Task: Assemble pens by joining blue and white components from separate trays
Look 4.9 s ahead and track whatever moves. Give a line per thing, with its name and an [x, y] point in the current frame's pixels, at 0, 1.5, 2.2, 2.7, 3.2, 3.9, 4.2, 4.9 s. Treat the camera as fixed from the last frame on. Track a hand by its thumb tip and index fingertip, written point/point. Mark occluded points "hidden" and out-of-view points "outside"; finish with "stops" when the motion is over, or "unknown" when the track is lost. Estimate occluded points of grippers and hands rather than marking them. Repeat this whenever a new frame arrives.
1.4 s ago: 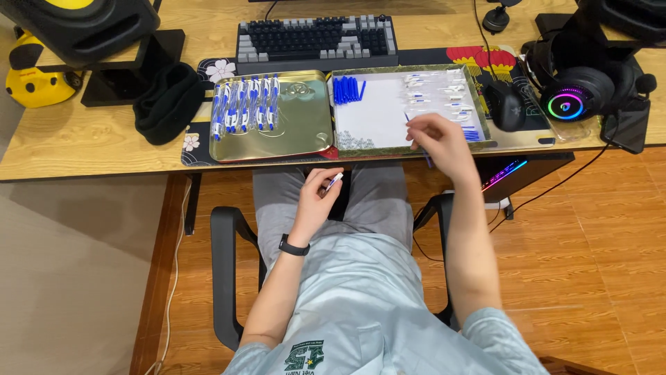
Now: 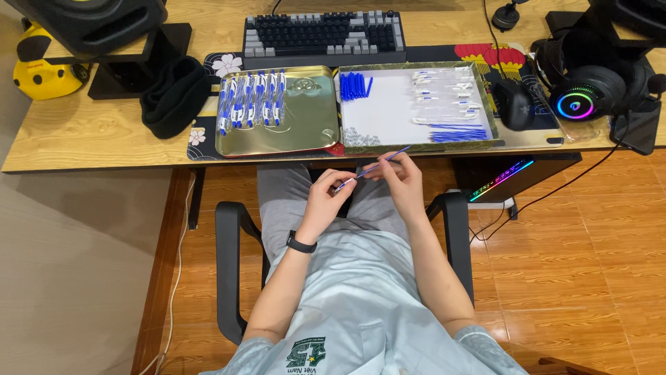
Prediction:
blue pen plunger: [369, 86] [369, 86] [369, 86] [369, 86] [369, 86] [376, 104] [378, 112] [387, 150]
right hand: [383, 161]/[380, 159] [391, 158]/[400, 148] [408, 137]/[407, 134] [380, 107]/[375, 90] [383, 102]/[374, 90] [390, 108]/[388, 105] [383, 115]/[381, 110] [393, 146]/[398, 135]

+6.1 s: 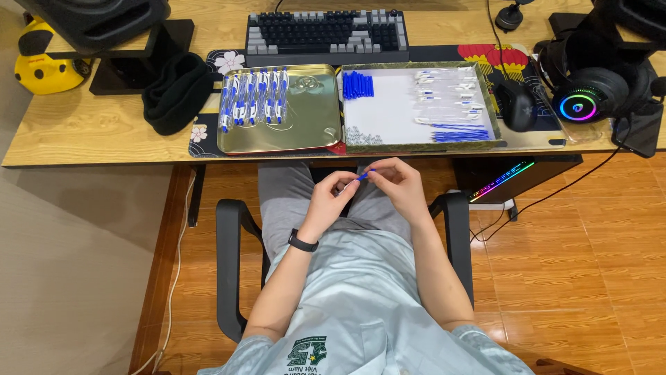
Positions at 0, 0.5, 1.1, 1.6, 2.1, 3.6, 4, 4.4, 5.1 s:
clear pen barrel with white clip: [344, 186] [345, 186] [349, 178] [361, 184] [362, 185] [359, 182] [361, 181] [350, 178] [340, 178]
blue pen plunger: [365, 175] [361, 177] [375, 167] hidden hidden hidden hidden [375, 168] [319, 160]
left hand: [357, 183]/[359, 177] [357, 183]/[358, 176] [350, 182]/[352, 173] [358, 186]/[365, 181] [361, 187]/[366, 183] [358, 186]/[362, 179] [362, 187]/[366, 179] [350, 178]/[356, 172] [341, 177]/[340, 171]
right hand: [369, 174]/[371, 166] [367, 175]/[368, 167] [387, 160]/[384, 156] [367, 177]/[372, 145] [366, 180]/[376, 144] [356, 185]/[362, 150] [365, 184]/[365, 152] [383, 168]/[378, 147] [380, 168]/[376, 146]

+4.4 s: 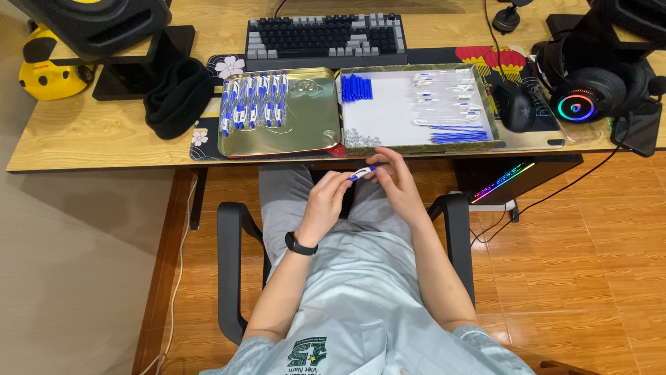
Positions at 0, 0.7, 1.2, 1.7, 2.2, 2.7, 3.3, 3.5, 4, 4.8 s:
clear pen barrel with white clip: [349, 179] [338, 179] [336, 175] [337, 174] [337, 173] [343, 172] [317, 127] [299, 109] [298, 108] [281, 89]
blue pen plunger: [373, 169] [317, 162] [314, 161] [314, 163] hidden hidden hidden hidden hidden hidden
left hand: [348, 180]/[354, 173] [340, 179]/[339, 172] [338, 175]/[329, 152] [334, 174]/[316, 147] [333, 173]/[311, 142] [337, 175]/[334, 166] [299, 147]/[299, 141] [285, 124]/[284, 121] [289, 118]/[290, 117] [291, 107]/[287, 114]
right hand: [380, 170]/[376, 148] [378, 169]/[374, 148] [358, 185]/[352, 178] [358, 185]/[350, 178] [357, 188]/[351, 179] [373, 172]/[371, 163] [403, 154]/[396, 140] [397, 156]/[392, 142] [395, 156]/[390, 142] [393, 157]/[386, 148]

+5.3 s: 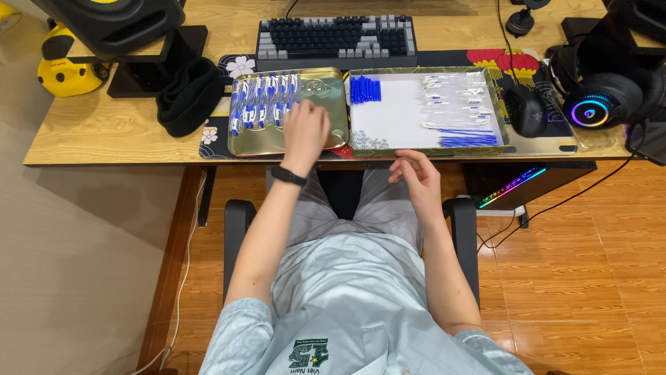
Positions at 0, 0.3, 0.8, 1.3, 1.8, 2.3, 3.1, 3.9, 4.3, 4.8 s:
clear pen barrel with white clip: hidden hidden hidden hidden hidden hidden hidden [431, 88] [408, 107] [368, 168]
left hand: [325, 117]/[323, 118] [340, 143]/[336, 140] [336, 155]/[328, 155] [341, 153]/[333, 142] [371, 201]/[373, 196] [377, 202]/[379, 201] [378, 204]/[380, 202] [379, 201]/[381, 199] [370, 187]/[376, 180] [364, 180]/[366, 167]
right hand: [403, 162]/[397, 151] [399, 163]/[398, 146] [400, 165]/[399, 147] [404, 163]/[403, 144] [407, 162]/[401, 151] [426, 127]/[418, 123] [455, 100]/[453, 89] [437, 97]/[435, 90] [407, 120]/[407, 103] [375, 176]/[367, 170]

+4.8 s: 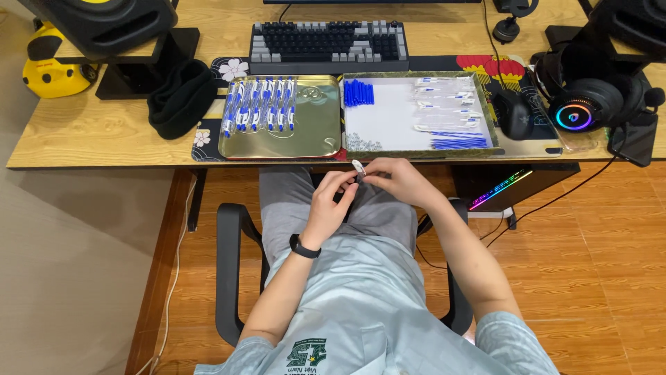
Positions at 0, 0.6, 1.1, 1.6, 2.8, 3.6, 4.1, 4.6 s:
clear pen barrel with white clip: [359, 172] [356, 178] [347, 177] stops
small metal spring: hidden hidden hidden hidden hidden hidden [383, 126] [401, 141]
left hand: [355, 184]/[357, 171] [354, 185]/[354, 176] [350, 181]/[344, 167] [353, 185]/[353, 175] [354, 186]/[354, 177] [353, 185]/[352, 176] [349, 185]/[349, 176] [348, 185]/[347, 175]
right hand: [366, 180]/[358, 174] [360, 187]/[350, 181] [368, 170]/[362, 166] [373, 136]/[368, 135] [367, 136]/[367, 132] [373, 133]/[369, 130] [387, 127]/[383, 119] [403, 142]/[404, 134]

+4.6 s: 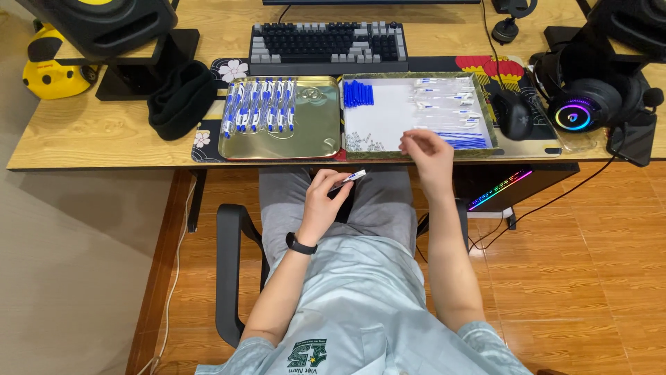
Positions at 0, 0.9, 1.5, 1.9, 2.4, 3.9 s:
small metal spring: [403, 140] [368, 174] [369, 175] hidden hidden hidden
right hand: [405, 140]/[405, 133] [368, 179]/[368, 171] [371, 175]/[372, 170] [373, 173]/[368, 171] [371, 175]/[372, 169] [448, 143]/[448, 141]

